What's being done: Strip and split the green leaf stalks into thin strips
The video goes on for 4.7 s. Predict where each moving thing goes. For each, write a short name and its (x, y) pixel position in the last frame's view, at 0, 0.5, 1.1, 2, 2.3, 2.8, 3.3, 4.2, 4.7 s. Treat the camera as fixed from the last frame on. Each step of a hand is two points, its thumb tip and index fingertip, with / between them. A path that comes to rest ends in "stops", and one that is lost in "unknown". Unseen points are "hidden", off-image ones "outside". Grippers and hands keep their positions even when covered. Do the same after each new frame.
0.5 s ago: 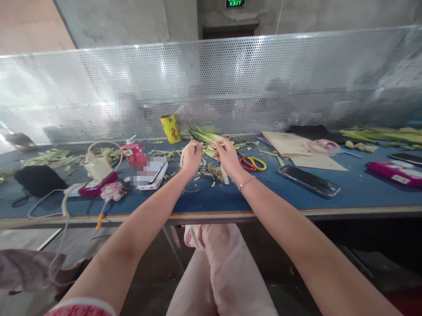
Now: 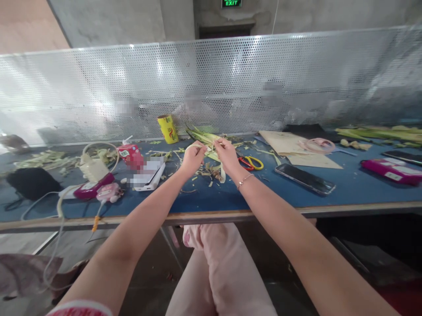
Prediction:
left hand: (205, 147)/(204, 153) (200, 142)/(198, 149) (202, 143)/(198, 148) (206, 149)/(206, 159) (206, 151)/(204, 162) (200, 146)/(200, 155) (204, 147)/(203, 158) (204, 148)/(203, 156) (203, 148)/(202, 154)
right hand: (213, 140)/(216, 147) (208, 153)/(207, 154) (204, 150)/(204, 153) (209, 147)/(216, 155) (209, 150)/(218, 158) (211, 145)/(214, 155) (208, 146)/(216, 155) (208, 147)/(212, 154) (207, 143)/(210, 151)

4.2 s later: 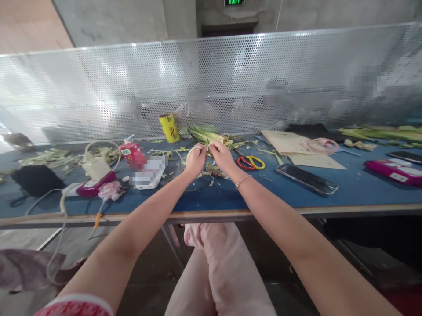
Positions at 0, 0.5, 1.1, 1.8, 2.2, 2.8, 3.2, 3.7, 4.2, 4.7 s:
pale green split leaf strip: (208, 147) (209, 149) (209, 149) (205, 150) (205, 150) (206, 149) (210, 150) (212, 153) (207, 155) (206, 154)
left hand: (205, 147)/(204, 155) (204, 147)/(203, 153) (204, 146)/(205, 151) (200, 144)/(201, 150) (200, 143)/(200, 150) (203, 145)/(202, 152) (207, 148)/(204, 159) (208, 149)/(208, 156) (211, 156)/(212, 158) (205, 151)/(206, 154)

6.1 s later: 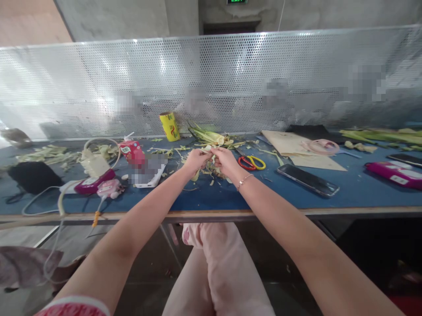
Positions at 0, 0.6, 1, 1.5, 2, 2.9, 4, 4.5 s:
left hand: (215, 153)/(209, 160) (204, 147)/(206, 152) (204, 149)/(207, 153) (193, 138)/(198, 141) (195, 139)/(195, 148) (205, 160)/(203, 163) (200, 163)/(202, 164) (200, 160)/(202, 162)
right hand: (209, 148)/(214, 153) (209, 150)/(215, 153) (212, 147)/(214, 151) (209, 153)/(212, 153) (216, 153)/(217, 153) (218, 154)/(217, 150) (202, 172)/(200, 172) (199, 176)/(196, 176)

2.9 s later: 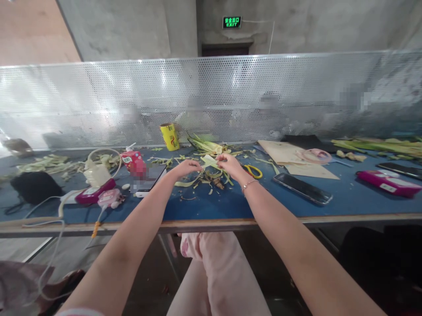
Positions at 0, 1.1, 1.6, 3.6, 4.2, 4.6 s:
pale green split leaf strip: (210, 162) (212, 163) (212, 163) hidden hidden (204, 167)
right hand: (217, 164)/(216, 160) (201, 181)/(200, 181) (198, 185)/(196, 185) (165, 174)/(146, 182) (168, 169)/(143, 178) (192, 161)/(187, 162)

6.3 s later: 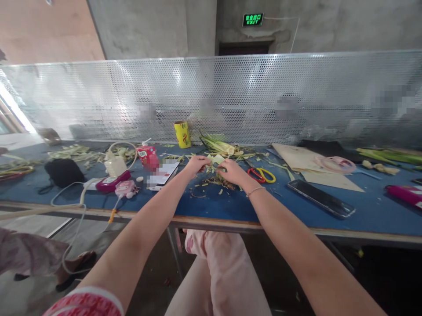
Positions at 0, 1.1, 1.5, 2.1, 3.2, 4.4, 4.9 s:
left hand: (212, 160)/(210, 163) (213, 161)/(210, 164) (213, 161)/(212, 164) (214, 159)/(215, 160) (217, 158)/(216, 161) (206, 153)/(205, 153) (211, 155)/(209, 156)
right hand: (216, 171)/(216, 170) (229, 162)/(227, 161) (217, 169)/(216, 163) (221, 162)/(218, 163) (220, 160)/(214, 159) (219, 163)/(215, 160) (217, 158)/(216, 156)

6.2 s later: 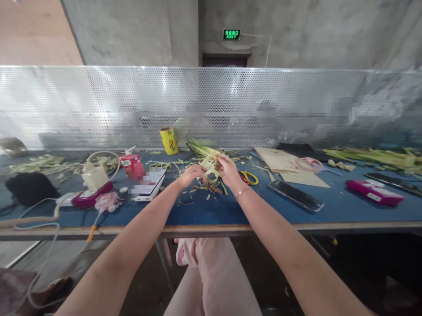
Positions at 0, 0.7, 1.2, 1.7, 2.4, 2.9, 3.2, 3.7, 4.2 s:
left hand: (206, 174)/(205, 181) (205, 168)/(203, 155) (199, 169)/(201, 150) (202, 165)/(202, 154) (194, 168)/(197, 155) (193, 168)/(195, 153) (198, 163)/(196, 152) (206, 169)/(203, 153) (207, 171)/(206, 155)
right hand: (217, 157)/(217, 157) (209, 162)/(210, 161) (207, 165)/(204, 162) (207, 168)/(203, 167) (209, 167)/(208, 170) (219, 156)/(217, 157) (216, 160)/(213, 160) (205, 173)/(206, 163) (205, 171)/(208, 172)

